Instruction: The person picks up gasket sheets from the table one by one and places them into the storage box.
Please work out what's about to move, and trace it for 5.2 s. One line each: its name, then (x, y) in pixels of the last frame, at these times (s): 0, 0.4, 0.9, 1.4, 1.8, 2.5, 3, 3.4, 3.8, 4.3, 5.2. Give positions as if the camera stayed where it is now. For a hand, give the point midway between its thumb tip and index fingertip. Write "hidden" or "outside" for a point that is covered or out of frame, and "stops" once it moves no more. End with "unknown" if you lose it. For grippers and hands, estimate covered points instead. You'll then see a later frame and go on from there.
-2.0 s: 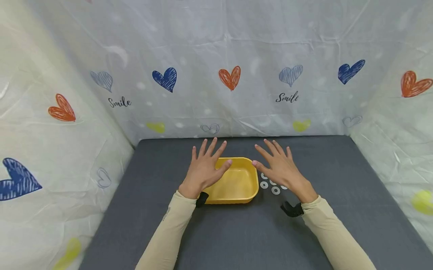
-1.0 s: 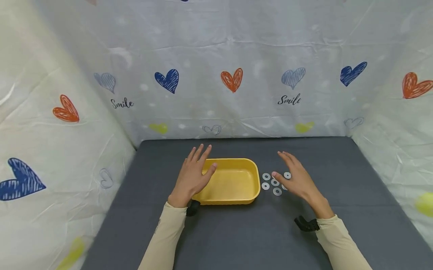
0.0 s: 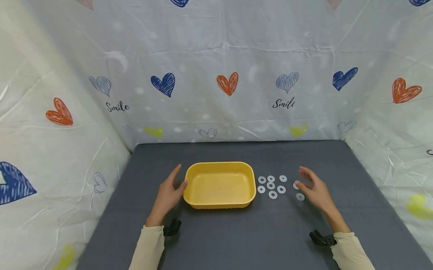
white ring gasket: (300, 197) (300, 197) (300, 197) (300, 197) (300, 196) (300, 196) (300, 196) (300, 196) (301, 196) (303, 197) (295, 187)
right hand: (283, 173) (288, 179) (289, 186) (288, 190) (287, 192) (286, 193) (286, 193) (286, 194) (286, 193) (288, 194) (282, 185)

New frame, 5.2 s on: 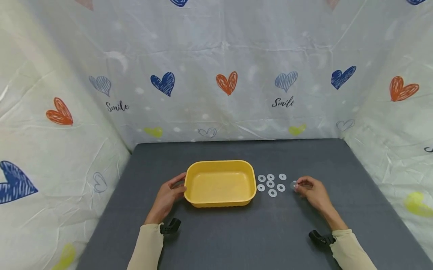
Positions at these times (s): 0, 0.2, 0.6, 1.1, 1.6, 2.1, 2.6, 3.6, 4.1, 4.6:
white ring gasket: (294, 186) (290, 183) (279, 177) (267, 173) (258, 168) (244, 167) (233, 165) (206, 169) (202, 169) (201, 176)
right hand: (281, 184) (277, 180) (266, 175) (254, 170) (246, 166) (233, 164) (222, 164) (197, 166) (192, 166) (191, 171)

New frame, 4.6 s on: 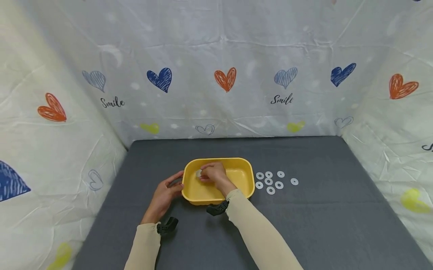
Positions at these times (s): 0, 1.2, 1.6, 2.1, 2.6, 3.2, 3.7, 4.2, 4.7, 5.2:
right hand: (189, 169) (193, 171) (204, 168) (225, 166) (250, 163) (268, 165) (277, 168) (283, 174) (280, 179) (280, 180)

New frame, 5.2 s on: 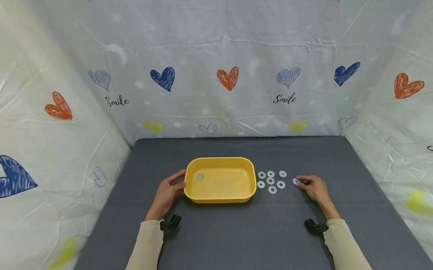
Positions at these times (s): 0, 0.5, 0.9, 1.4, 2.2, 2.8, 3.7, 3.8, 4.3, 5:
white ring gasket: (296, 181) (298, 182) (298, 182) (295, 178) (281, 173) (269, 170) (255, 167) (252, 167) (242, 166) (227, 164)
right hand: (282, 179) (283, 180) (284, 178) (281, 175) (268, 169) (256, 166) (242, 163) (240, 163) (230, 163) (217, 161)

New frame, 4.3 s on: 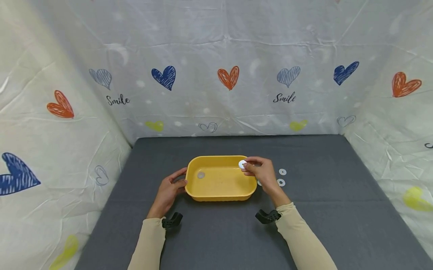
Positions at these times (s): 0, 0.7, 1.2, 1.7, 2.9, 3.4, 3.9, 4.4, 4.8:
white ring gasket: (243, 164) (229, 162) (217, 163) (211, 167) (209, 173) stops
right hand: (231, 161) (218, 159) (207, 160) (200, 164) (201, 167) (202, 165) (208, 164) (223, 161) (238, 161)

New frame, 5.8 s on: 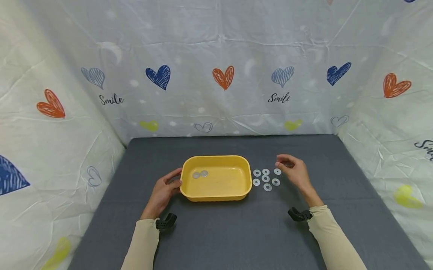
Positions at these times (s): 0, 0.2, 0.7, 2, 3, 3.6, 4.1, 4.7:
white ring gasket: (277, 172) (277, 172) (277, 172) (278, 171) (281, 173) (286, 169) (283, 166) (278, 168)
right hand: (262, 159) (264, 159) (267, 162) (265, 169) (267, 171) (273, 166) (269, 163) (263, 165)

